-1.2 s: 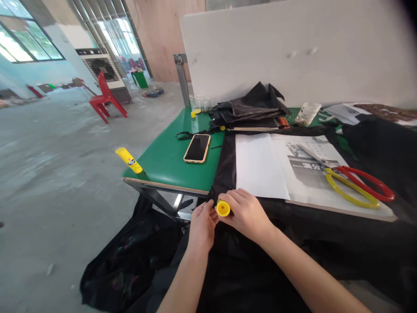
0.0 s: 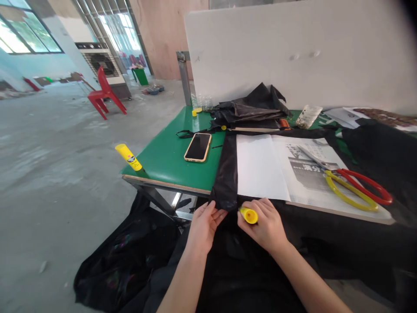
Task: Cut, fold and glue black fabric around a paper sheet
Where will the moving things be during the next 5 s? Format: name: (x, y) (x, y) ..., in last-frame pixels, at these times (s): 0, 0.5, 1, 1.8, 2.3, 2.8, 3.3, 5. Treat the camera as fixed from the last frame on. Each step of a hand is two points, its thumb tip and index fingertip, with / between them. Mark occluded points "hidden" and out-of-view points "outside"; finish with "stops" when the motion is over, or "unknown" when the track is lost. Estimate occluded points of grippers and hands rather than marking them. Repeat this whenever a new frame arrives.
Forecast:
yellow glue stick: (248, 215) (222, 199) (230, 200) (222, 215) (268, 212) (229, 218) (243, 205) (221, 226)
large black fabric sheet: (287, 221) (271, 217) (274, 217) (272, 218) (243, 220) (262, 220) (283, 219) (269, 217)
right hand: (243, 214)/(243, 211) (215, 204)/(215, 196) (225, 201)/(225, 194) (219, 211)/(218, 206) (252, 210)/(254, 206) (226, 213)/(226, 208) (235, 209)/(235, 201) (218, 218)/(217, 215)

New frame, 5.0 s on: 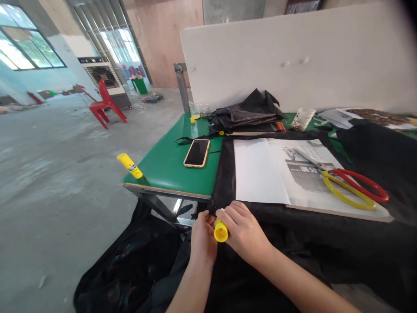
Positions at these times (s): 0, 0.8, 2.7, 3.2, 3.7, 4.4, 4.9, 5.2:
yellow glue stick: (221, 230) (240, 213) hidden (319, 171) stops
large black fabric sheet: (268, 220) (280, 221) (275, 221) (278, 221) (278, 221) (294, 219) (263, 220) (262, 220)
left hand: (211, 213)/(209, 215) (211, 212)/(213, 213) (207, 211)/(213, 196) (210, 209)/(226, 206) (215, 208)/(224, 206) (220, 197)/(218, 181) (217, 189)/(216, 175) (217, 186)/(217, 173)
right hand: (218, 223)/(217, 219) (233, 213)/(232, 207) unknown

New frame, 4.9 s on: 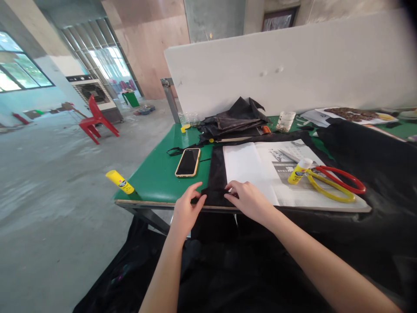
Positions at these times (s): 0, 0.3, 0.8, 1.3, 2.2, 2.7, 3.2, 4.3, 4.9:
yellow glue stick: (299, 172) (299, 172) (299, 172) (299, 172) (299, 172) (299, 172) (299, 172) (291, 166) (230, 189)
large black fabric sheet: (251, 223) (250, 223) (249, 223) (249, 223) (274, 217) (270, 216) (268, 216) (259, 205) (247, 213)
left hand: (206, 197)/(204, 184) (206, 194)/(205, 182) (215, 206)/(219, 192) (221, 212)/(225, 196) (222, 212)/(224, 196) (219, 210)/(222, 197) unknown
right hand: (228, 195)/(226, 192) (227, 193)/(227, 189) (226, 194)/(226, 185) (232, 195)/(227, 190) (234, 216)/(222, 203) (233, 216)/(222, 202) (233, 217)/(223, 201) (286, 174)/(290, 169) (230, 189)/(231, 188)

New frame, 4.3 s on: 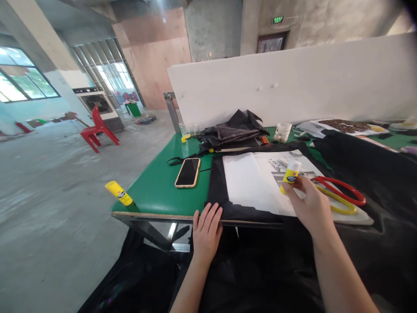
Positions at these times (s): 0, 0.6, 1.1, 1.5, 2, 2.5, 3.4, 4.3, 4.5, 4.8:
yellow glue stick: (290, 177) (231, 201) (216, 194) (216, 195) (231, 197) (232, 193) (222, 192) (252, 191) (254, 200) (253, 214)
large black fabric sheet: (259, 217) (248, 226) (276, 226) (277, 228) (285, 229) (283, 228) (284, 231) (254, 228) (254, 227) (242, 231)
left hand: (217, 222)/(222, 209) (217, 223)/(220, 212) (217, 223)/(212, 210) (221, 222)/(210, 207) (221, 222)/(212, 206) (222, 222)/(211, 207) (221, 222)/(216, 211) (221, 223)/(215, 211) (219, 224)/(214, 210) (219, 237)/(209, 226)
right hand: (285, 185)/(289, 180) (230, 200)/(232, 200) (210, 198)/(219, 199) (211, 200)/(220, 204) (226, 198)/(236, 205) (226, 194)/(233, 202) (219, 196)/(226, 200) (242, 192)/(243, 192) (246, 202)/(244, 187) (245, 217)/(242, 203)

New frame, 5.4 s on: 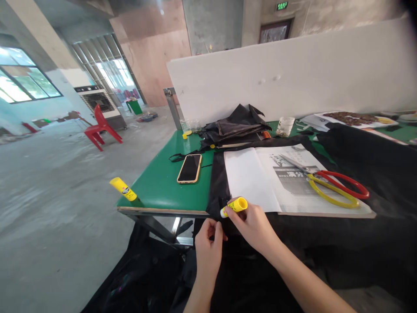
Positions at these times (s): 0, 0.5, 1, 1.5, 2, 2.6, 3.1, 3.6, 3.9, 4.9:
yellow glue stick: (235, 207) (226, 203) (226, 202) (228, 203) (230, 200) (293, 171) (298, 179) stops
large black fabric sheet: (277, 224) (275, 224) (274, 223) (273, 223) (273, 224) (266, 223) (265, 224) (264, 221) (263, 215) (267, 209)
left hand: (220, 223)/(221, 233) (214, 224)/(207, 208) (211, 217)/(211, 203) (210, 214)/(209, 200) (210, 211)/(210, 201) (214, 213)/(210, 199) (213, 212)/(206, 197) (212, 207)/(206, 194) (210, 205)/(205, 193) (208, 196)/(205, 183)
right hand: (228, 209)/(230, 212) (220, 202)/(222, 207) (219, 199)/(221, 206) (223, 199)/(221, 204) (227, 196)/(225, 200) (291, 166)/(288, 170) (290, 184)/(298, 173) (287, 230)/(281, 223) (290, 217)/(283, 210) (226, 220)/(216, 206)

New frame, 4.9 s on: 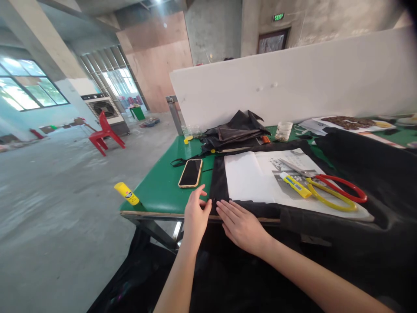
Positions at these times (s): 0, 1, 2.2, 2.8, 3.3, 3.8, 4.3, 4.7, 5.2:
smartphone in a cream case: (191, 173) (191, 173) (191, 173) (191, 173) (193, 172) (205, 182) (203, 177) (190, 175) (188, 177)
left hand: (208, 200)/(206, 187) (213, 222)/(219, 209) (208, 220)/(218, 207) (203, 210)/(215, 206) (201, 180)/(186, 168) (212, 195)/(193, 183) (211, 190)/(194, 177) (197, 183)/(185, 173) (216, 216)/(219, 201)
right hand: (226, 223)/(216, 209) (226, 223)/(215, 208) (223, 224)/(216, 209) (209, 182)/(211, 183) (213, 178)/(212, 175) (217, 173)/(213, 175) (222, 173)/(217, 171) (219, 176)/(215, 175) (220, 177)/(216, 176)

